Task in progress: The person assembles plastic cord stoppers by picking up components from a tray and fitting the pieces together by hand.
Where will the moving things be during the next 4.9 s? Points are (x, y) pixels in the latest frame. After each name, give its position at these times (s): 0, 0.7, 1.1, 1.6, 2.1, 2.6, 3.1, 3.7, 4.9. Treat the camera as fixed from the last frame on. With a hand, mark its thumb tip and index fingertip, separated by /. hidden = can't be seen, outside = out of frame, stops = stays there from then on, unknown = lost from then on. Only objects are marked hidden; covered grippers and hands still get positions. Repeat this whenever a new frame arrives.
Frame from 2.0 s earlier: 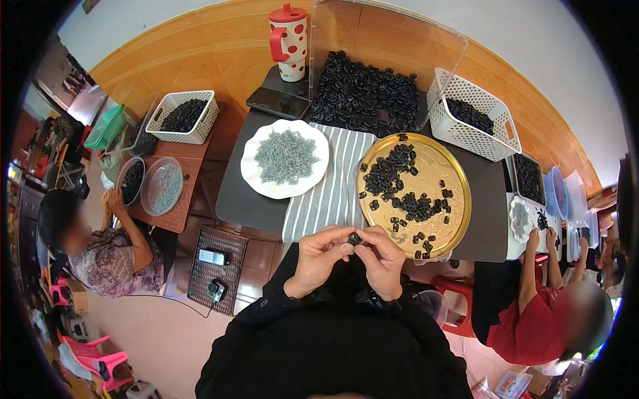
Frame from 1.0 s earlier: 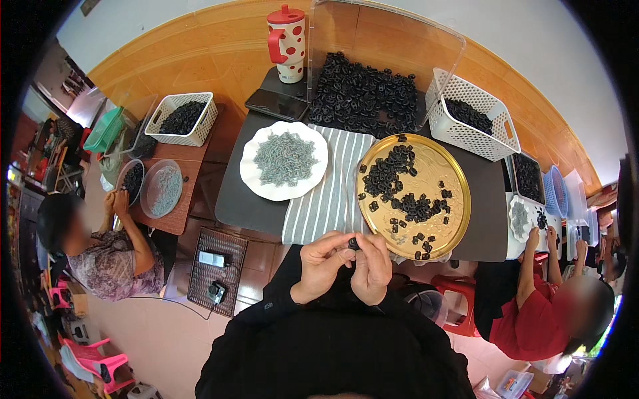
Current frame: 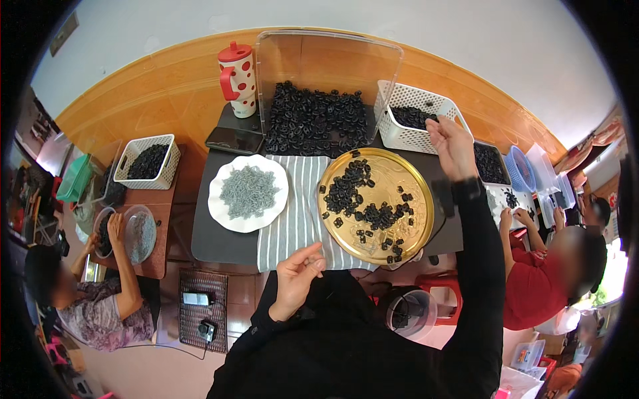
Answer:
black oval cord stopper shell: hidden hidden (348, 255) (335, 253) (323, 243) hidden hidden hidden (318, 236)
left hand: (322, 264)/(321, 244) (327, 265)/(330, 253) (344, 258)/(349, 242) (331, 253)/(338, 248) (319, 245)/(325, 237) (324, 239)/(326, 228) (346, 241)/(350, 234) (326, 241)/(329, 235) (354, 245)/(361, 237)
right hand: (435, 130)/(431, 128) (372, 195)/(374, 190) (356, 257)/(350, 251) (380, 246)/(377, 243) (376, 246)/(373, 240) (375, 241)/(375, 238) (376, 242)/(374, 238) (359, 248)/(355, 240) (362, 242)/(364, 229)

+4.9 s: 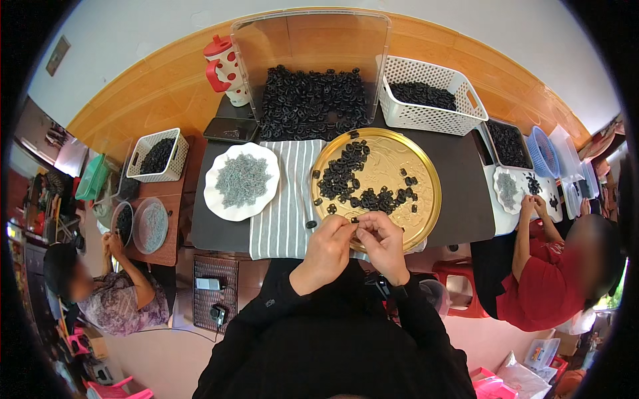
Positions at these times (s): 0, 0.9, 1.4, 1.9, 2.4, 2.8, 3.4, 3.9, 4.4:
black cord stopper plunger: hidden hidden hidden hidden (364, 221) (346, 239) stops
left hand: (349, 234)/(356, 226) (345, 236)/(348, 229) (348, 224)/(352, 217) (347, 222)/(348, 218) (354, 229)/(361, 221) (340, 235)/(346, 215) (339, 238)/(343, 220) stops
right hand: (359, 231)/(360, 217) (379, 227)/(376, 221) (383, 227)/(382, 224) (380, 227)/(380, 224) (372, 226)/(371, 222) (353, 235)/(350, 232) (350, 237)/(345, 233) (353, 236)/(353, 230) (351, 238)/(348, 233)

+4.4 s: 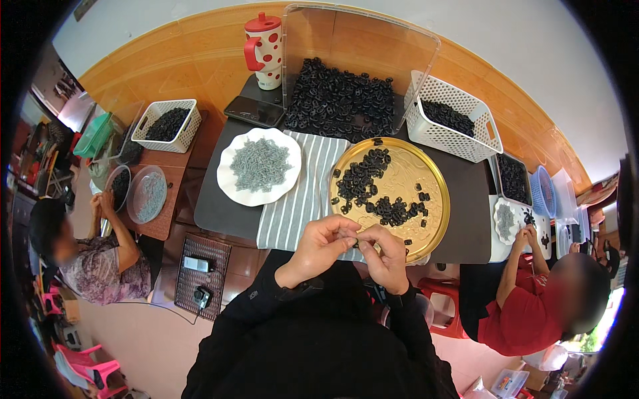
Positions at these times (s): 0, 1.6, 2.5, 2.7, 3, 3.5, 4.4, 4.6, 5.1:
black oval cord stopper shell: hidden (333, 225) (337, 237) (338, 238) (338, 238) (342, 242) (345, 249) stops
black cord stopper plunger: (356, 243) (305, 233) (335, 247) (337, 247) (339, 246) hidden hidden hidden hidden
left hand: (353, 241)/(359, 228) (301, 235)/(304, 224) (329, 250)/(337, 229) (331, 250)/(338, 230) (334, 250)/(340, 231) (335, 250)/(342, 233) (338, 257)/(346, 239) stops
right hand: (364, 243)/(362, 237) (335, 229)/(334, 225) (345, 237)/(342, 232) (346, 239)/(343, 233) (345, 242)/(344, 236) (343, 251)/(344, 236) (346, 255)/(351, 241) stops

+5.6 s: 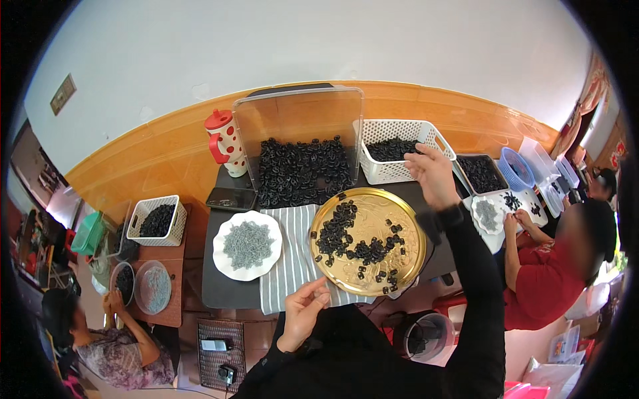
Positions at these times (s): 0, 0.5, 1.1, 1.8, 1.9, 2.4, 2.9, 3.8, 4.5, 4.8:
black oval cord stopper shell: hidden hidden (384, 244) (309, 276) stops
black cord stopper plunger: hidden hidden hidden hidden hidden (361, 282) (351, 285) (350, 285) (350, 277) (348, 279)
left hand: (326, 298)/(325, 279) (324, 296)/(326, 284) (339, 295)/(342, 283) (308, 281)/(310, 271) (304, 279)/(306, 270) (353, 288)/(355, 279) (344, 288)/(347, 280) (346, 289)/(348, 279) (344, 281)/(348, 276) (342, 282)/(344, 274)
right hand: (410, 162)/(408, 153) (402, 234)/(397, 229) (390, 253)/(386, 249) (400, 259)/(397, 255) (398, 259)/(395, 254) (369, 281)/(369, 279) (414, 260)/(412, 257) (387, 270)/(387, 268) (355, 277)/(354, 277) (357, 277)/(355, 275)

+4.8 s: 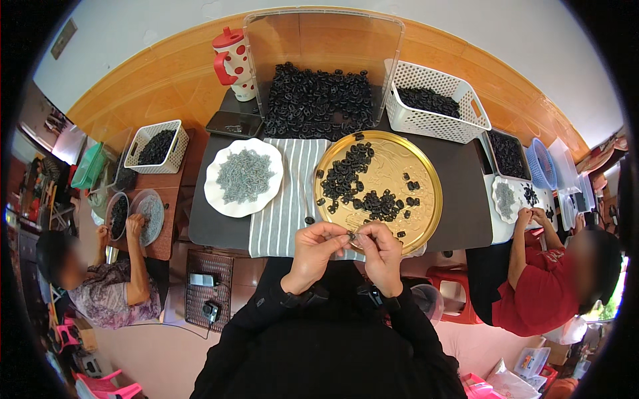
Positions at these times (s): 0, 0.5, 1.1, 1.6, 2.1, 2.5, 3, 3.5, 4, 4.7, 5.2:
black oval cord stopper shell: (310, 219) (310, 219) (310, 219) (310, 219) (319, 225) (328, 230) (336, 228) (345, 227) (337, 237) (332, 237) (331, 239)
black cord stopper plunger: (351, 235) (350, 240) (349, 244) (302, 240) (289, 235) (315, 244) (318, 243) (326, 243) (330, 244) hidden hidden
left hand: (344, 238)/(347, 229) (344, 242)/(346, 232) (343, 247)/(347, 238) (301, 245)/(303, 231) (287, 240)/(289, 228) (311, 248)/(315, 232) (315, 247)/(318, 232) (321, 247)/(326, 233) (327, 250)/(332, 234) stops
right hand: (362, 235)/(360, 233) (360, 238)/(358, 238) (355, 245)/(355, 241) (349, 230)/(347, 224) (321, 231)/(317, 224) (335, 227)/(328, 221) (341, 234)/(334, 223) (350, 230)/(346, 219) (346, 237)/(342, 230) (340, 240)/(338, 232) (341, 241)/(338, 235)

